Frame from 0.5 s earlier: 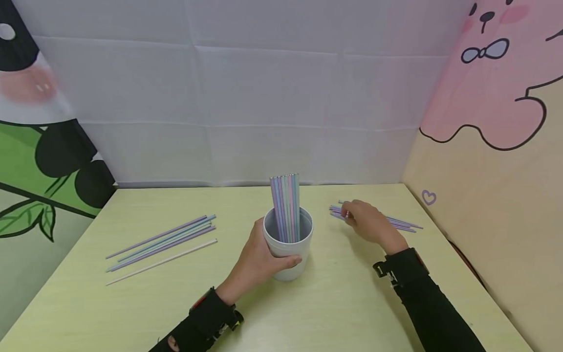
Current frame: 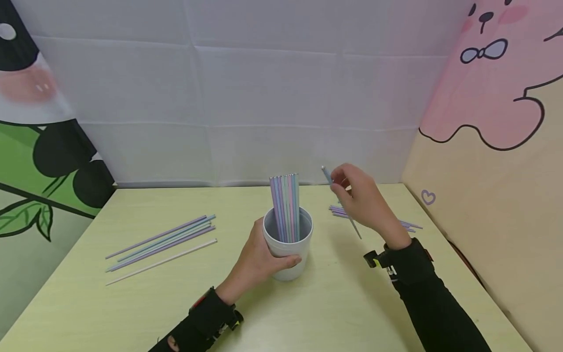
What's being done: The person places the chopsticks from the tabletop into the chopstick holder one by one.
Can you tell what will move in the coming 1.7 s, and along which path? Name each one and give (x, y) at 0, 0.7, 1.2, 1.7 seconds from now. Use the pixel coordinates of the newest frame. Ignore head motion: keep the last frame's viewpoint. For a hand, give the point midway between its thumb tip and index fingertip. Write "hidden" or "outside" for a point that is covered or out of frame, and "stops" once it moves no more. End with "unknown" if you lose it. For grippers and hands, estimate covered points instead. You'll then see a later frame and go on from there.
light blue chopstick: (342, 202) (325, 157) (319, 167) (309, 188)
right hand: (324, 185) (323, 138) (315, 147) (303, 168)

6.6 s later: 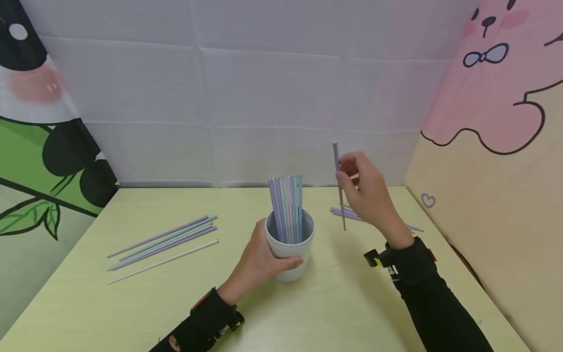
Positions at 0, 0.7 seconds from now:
purple chopstick: (340, 187) (329, 161)
right hand: (331, 170) (327, 144)

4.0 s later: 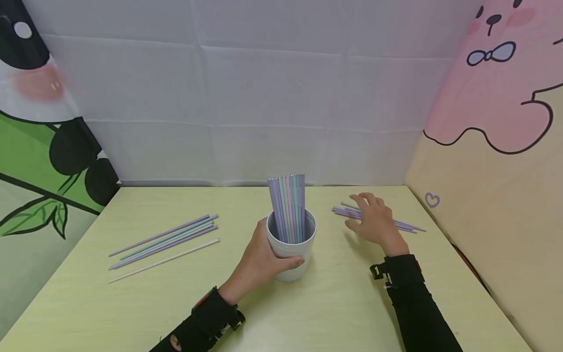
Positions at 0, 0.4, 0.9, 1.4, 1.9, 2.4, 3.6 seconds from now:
purple chopstick: (376, 224) (376, 224) (376, 224) (376, 224) (376, 227) (376, 240) (340, 155)
right hand: (341, 208) (340, 214) (340, 222) (341, 222) (344, 225) (342, 228) (338, 133)

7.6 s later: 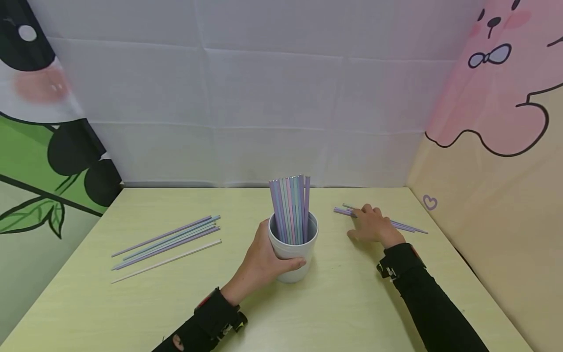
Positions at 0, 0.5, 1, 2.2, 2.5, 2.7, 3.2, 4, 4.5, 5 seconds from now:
purple chopstick: (375, 222) (375, 228) (369, 234) (338, 157) (329, 163) (320, 177) (312, 185) (305, 199) (302, 206) (302, 206)
right hand: (341, 221) (345, 223) (345, 226) (335, 148) (325, 155) (317, 163) (306, 176) (299, 193) (310, 186) (339, 177)

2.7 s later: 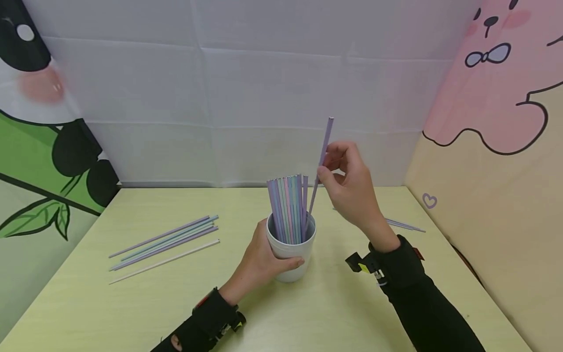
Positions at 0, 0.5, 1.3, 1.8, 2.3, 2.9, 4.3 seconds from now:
purple chopstick: (318, 176) (310, 185) (303, 199) (300, 205) stops
right hand: (315, 162) (304, 175) (296, 193) (308, 185) (337, 176) (340, 198) (343, 216)

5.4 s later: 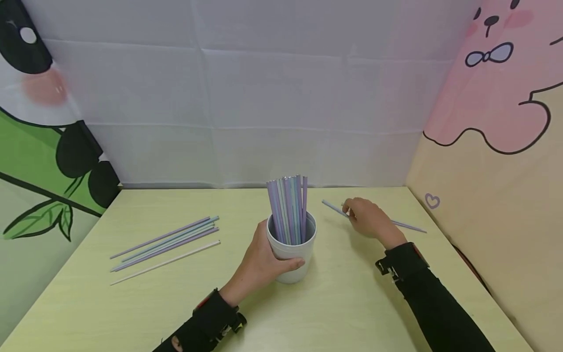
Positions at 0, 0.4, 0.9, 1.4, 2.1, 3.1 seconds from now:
light blue chopstick: (359, 222) (340, 193) (339, 160) (323, 172) (305, 197) (299, 210)
right hand: (339, 214) (327, 181) (332, 156) (318, 167) (297, 192) (309, 189)

